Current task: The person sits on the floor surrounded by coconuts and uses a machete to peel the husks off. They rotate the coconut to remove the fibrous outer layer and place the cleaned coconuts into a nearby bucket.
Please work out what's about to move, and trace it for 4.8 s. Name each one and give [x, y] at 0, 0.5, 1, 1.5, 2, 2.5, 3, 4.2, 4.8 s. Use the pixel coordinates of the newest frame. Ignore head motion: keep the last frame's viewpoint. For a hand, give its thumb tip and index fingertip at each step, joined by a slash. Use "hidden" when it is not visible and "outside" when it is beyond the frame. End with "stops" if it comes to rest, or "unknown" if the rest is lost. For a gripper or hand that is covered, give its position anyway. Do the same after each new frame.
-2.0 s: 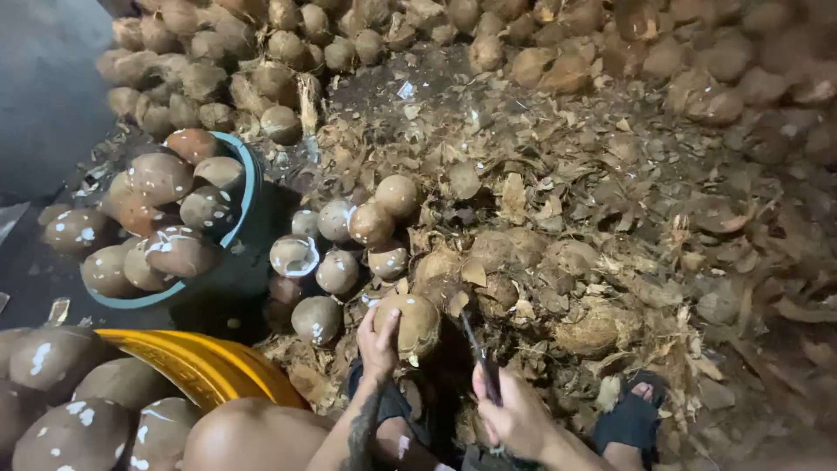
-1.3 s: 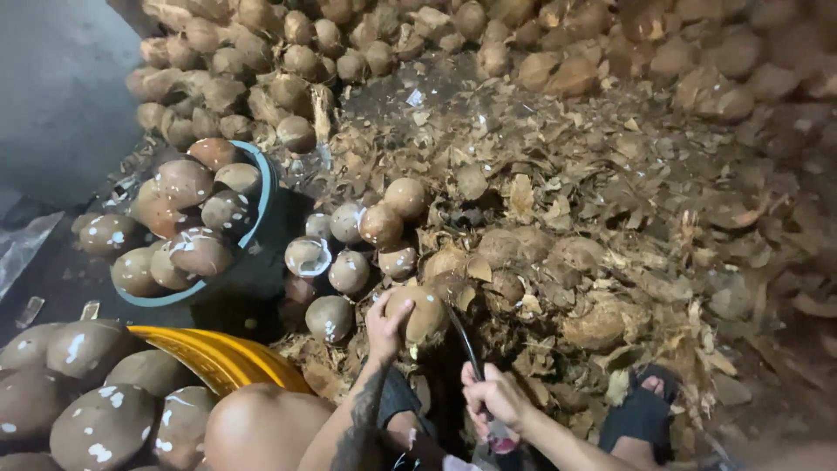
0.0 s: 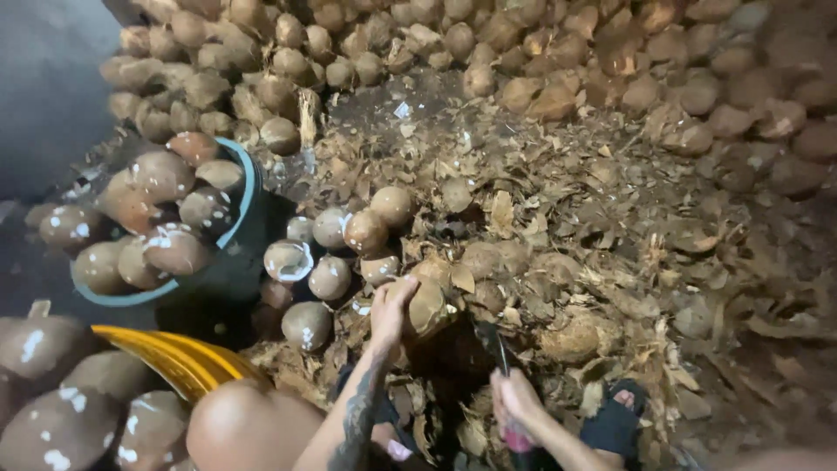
round brown coconut: [425, 307] [418, 303] [418, 310] [411, 318] [420, 315] [422, 316] [411, 306] [398, 323] [400, 323]
curved machete: [501, 360] [610, 429] [462, 357] [470, 313] [481, 350] [594, 392] [483, 357] [561, 400] [452, 337]
left hand: [414, 280]/[406, 288] [418, 298]/[401, 281] [424, 302]/[408, 282] [417, 320]/[403, 290] [432, 320]/[422, 286] [435, 322]/[424, 284] [408, 292]/[395, 290] [380, 294]/[381, 293] [382, 305]/[384, 298]
right hand: [495, 372]/[496, 398] [510, 398]/[515, 411] [467, 395]/[470, 389] [455, 319]/[465, 317] [498, 384]/[487, 378] [513, 398]/[508, 404] [487, 396]/[492, 397] [485, 410]/[479, 411] [436, 366]/[444, 358]

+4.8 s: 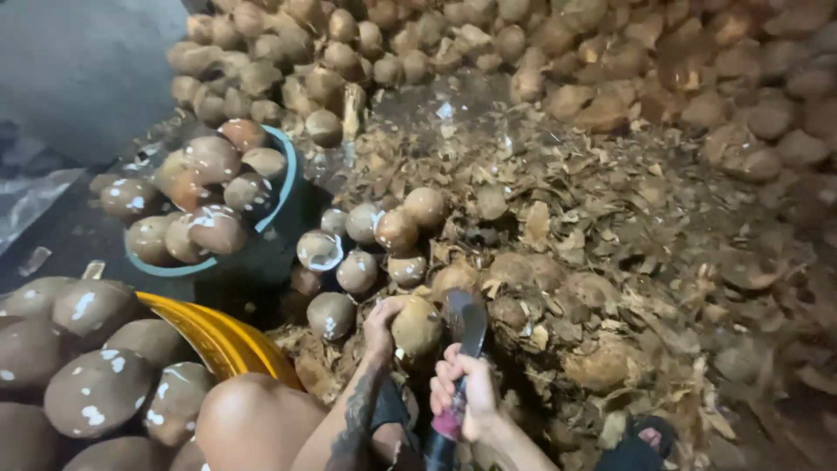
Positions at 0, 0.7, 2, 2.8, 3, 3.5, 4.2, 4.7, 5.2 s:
round brown coconut: [415, 326] [423, 325] [434, 312] [428, 319] [427, 321] [435, 316] [427, 319] stops
curved machete: [466, 347] [474, 373] [466, 361] [696, 441] [482, 359] [595, 444] [519, 340] [502, 365] [454, 362]
left hand: [398, 306]/[400, 299] [408, 302]/[410, 295] [426, 292]/[427, 285] [420, 289]/[423, 288] [421, 285]/[423, 290] [422, 280]/[423, 293] [414, 288]/[419, 294] stops
right hand: [447, 374]/[456, 367] [459, 418]/[466, 411] [460, 405]/[465, 398] [521, 426]/[533, 446] [489, 395]/[480, 391] [487, 405]/[478, 399] [487, 374]/[497, 367] [497, 391]/[497, 403] [465, 394]/[452, 391]

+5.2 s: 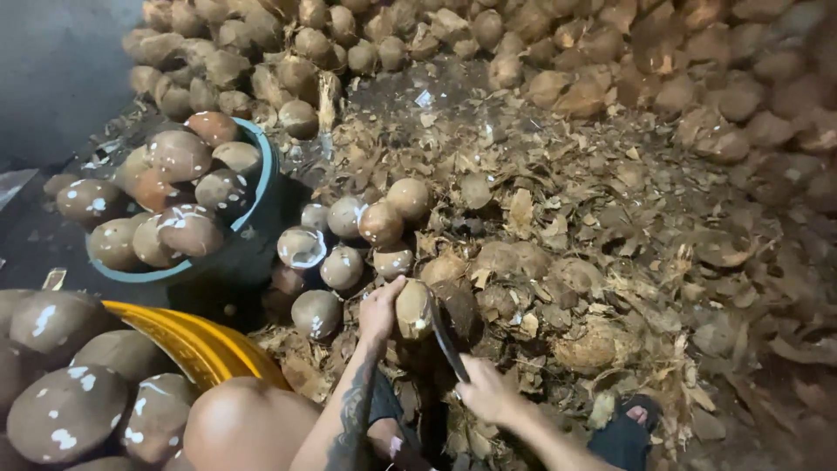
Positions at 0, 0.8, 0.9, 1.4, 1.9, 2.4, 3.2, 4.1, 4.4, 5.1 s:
round brown coconut: [416, 309] [414, 310] [414, 311] [419, 309] [416, 307] [412, 312] [414, 304] [431, 304] [438, 313] [435, 310]
curved machete: [450, 351] [456, 364] [462, 357] [612, 391] [475, 359] [457, 351] [455, 345] [512, 366] [569, 373] [543, 350]
left hand: [402, 278]/[406, 285] [398, 282]/[398, 287] [398, 288]/[398, 291] [408, 293]/[401, 285] [406, 296]/[402, 285] [411, 299]/[407, 281] [405, 289]/[406, 275] [430, 290]/[424, 276] [427, 292]/[430, 287] [420, 274]/[418, 294]
right hand: [462, 382]/[449, 380] [465, 397]/[462, 397] [461, 399]/[462, 399] [510, 433]/[517, 459] [472, 386]/[477, 398] [463, 387]/[467, 389] [443, 388]/[454, 383] [505, 434]/[507, 430] [570, 435]/[552, 437] [562, 410]/[537, 410]

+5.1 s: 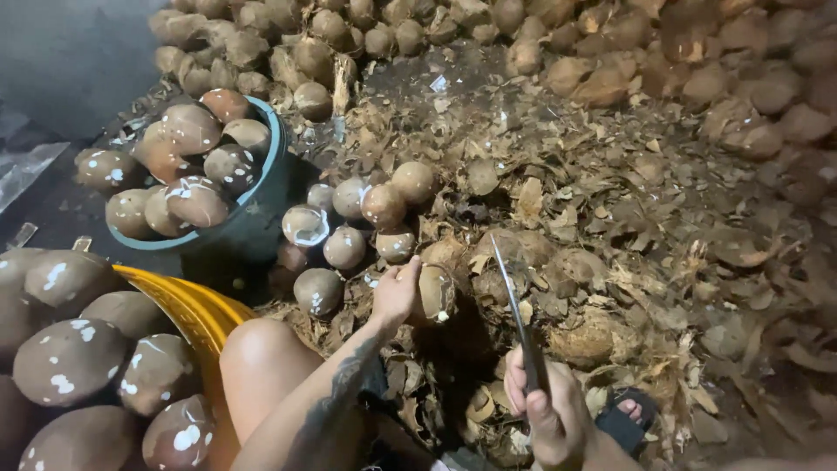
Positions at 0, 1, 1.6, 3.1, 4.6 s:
curved machete: [523, 334] [467, 325] [458, 312] [470, 313] [480, 328]
left hand: [416, 257]/[415, 278] [411, 262]/[404, 292] [413, 262]/[403, 290] [418, 269]/[418, 269] [427, 290]/[413, 266]
right hand: [533, 391]/[515, 394] [468, 343]/[469, 368] [473, 328]/[474, 370] [468, 323]/[466, 346] [480, 340]/[484, 378]

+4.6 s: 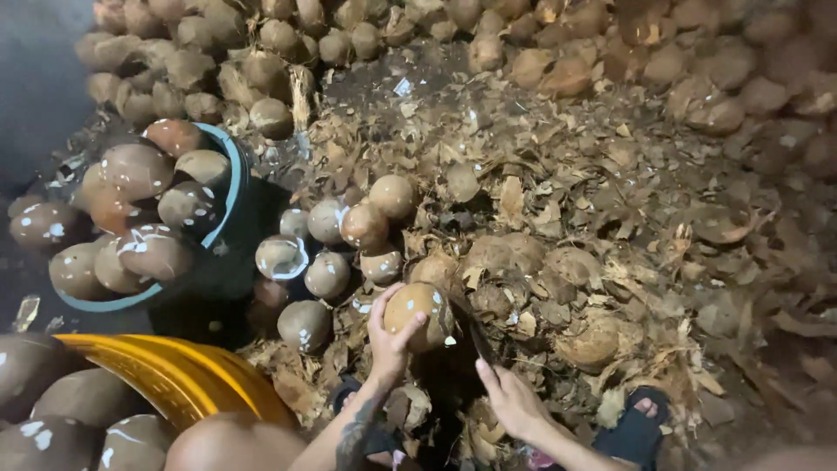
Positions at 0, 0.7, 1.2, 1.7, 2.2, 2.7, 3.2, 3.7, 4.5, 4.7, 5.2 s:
curved machete: [481, 347] [462, 344] [457, 344] [460, 339] [477, 344] [464, 343] [578, 418] [475, 360] [493, 357] [486, 344] [492, 360]
left hand: [423, 316]/[404, 290] [426, 321]/[404, 291] [420, 320]/[399, 292] [415, 322]/[406, 293] [421, 316]/[414, 290] [421, 320]/[416, 294] [423, 314]/[416, 300] [427, 318]/[418, 296] [408, 300]/[409, 290] [400, 288]/[402, 288] [393, 295]/[403, 292]
right hand: [483, 361]/[492, 400] [469, 354]/[469, 390] [461, 356]/[463, 385] [463, 344]/[460, 388] [478, 370]/[470, 398] [461, 370]/[466, 393] [510, 415]/[500, 420] [464, 401]/[466, 400] [498, 369]/[495, 380] [479, 367]/[480, 382] [490, 372]/[489, 386]

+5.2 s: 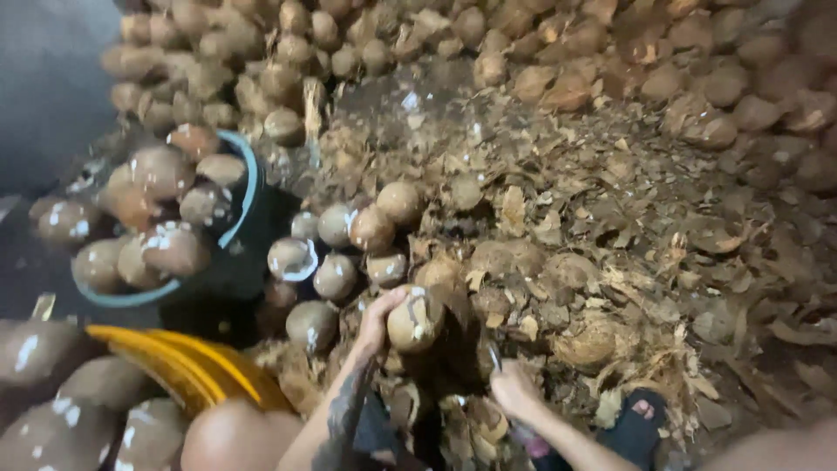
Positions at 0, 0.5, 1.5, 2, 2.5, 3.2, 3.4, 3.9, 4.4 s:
round brown coconut: [415, 319] [417, 321] [406, 319] [416, 330] [420, 322] [401, 307] [408, 308] [404, 302] outside
curved machete: [496, 357] [474, 348] [466, 344] [474, 350] [466, 350] [503, 342] [489, 325] [496, 347] outside
left hand: [401, 292]/[411, 290] [407, 297]/[412, 294] [396, 292]/[406, 294] [401, 297]/[409, 299] [428, 325]/[413, 294] [391, 296]/[384, 279] [390, 295]/[394, 280] [369, 285]/[397, 270] outside/[138, 448]
right hand: [494, 368]/[493, 382] [478, 377]/[475, 388] [464, 384]/[466, 393] [464, 377]/[466, 381] [483, 384]/[488, 398] [482, 351]/[492, 365] [482, 360]/[485, 370] [478, 368]/[483, 382] outside

